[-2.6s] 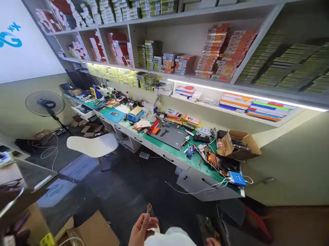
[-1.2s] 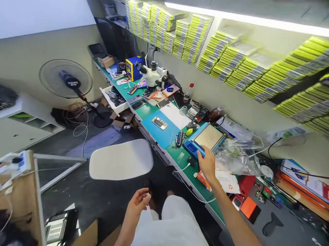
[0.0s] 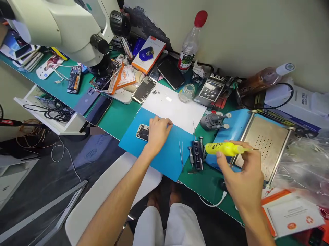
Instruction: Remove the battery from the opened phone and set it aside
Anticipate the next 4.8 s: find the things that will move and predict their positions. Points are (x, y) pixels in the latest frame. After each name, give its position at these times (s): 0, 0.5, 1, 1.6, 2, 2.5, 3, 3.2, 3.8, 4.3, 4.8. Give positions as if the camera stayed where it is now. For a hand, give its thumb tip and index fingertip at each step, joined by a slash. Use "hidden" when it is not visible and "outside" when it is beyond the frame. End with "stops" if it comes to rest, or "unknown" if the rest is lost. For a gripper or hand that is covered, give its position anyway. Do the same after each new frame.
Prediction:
small yellow squeeze bottle: (225, 148) (183, 137) (176, 131) (175, 130) (175, 128) (175, 126) (175, 127) (175, 127) (176, 125) (193, 134) (213, 137)
left hand: (171, 125)/(173, 125) (149, 117)/(154, 120) (145, 127)/(147, 123) (143, 128)/(146, 125) (143, 129)/(145, 126) (142, 130)/(145, 126) (144, 129)/(146, 125) (144, 129)/(147, 125) (144, 130)/(147, 126) (138, 138)/(141, 135) (126, 182)/(133, 178)
right hand: (215, 154)/(228, 143) (181, 139)/(186, 132) (176, 134)/(178, 130) (175, 131)/(177, 129) (175, 130)/(177, 127) (175, 129)/(177, 126) (175, 129)/(178, 126) (176, 129)/(178, 126) (176, 128)/(178, 126) (192, 135)/(198, 123) (212, 139)/(219, 135)

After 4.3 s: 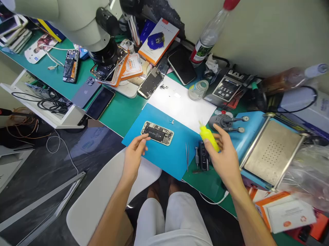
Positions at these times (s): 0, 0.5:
small yellow squeeze bottle: (209, 138) (228, 140)
left hand: (146, 138)/(148, 134) (133, 183)/(139, 178)
right hand: (206, 138)/(211, 125) (226, 143)/(233, 139)

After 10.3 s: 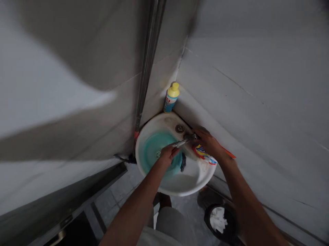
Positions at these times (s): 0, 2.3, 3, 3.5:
left hand: (172, 140)/(174, 140) (170, 138)/(171, 139) (169, 137)/(170, 137) (167, 135)/(169, 135)
right hand: (192, 136)/(192, 130) (169, 144)/(168, 144) (170, 143)/(169, 143) (192, 145)/(195, 139)

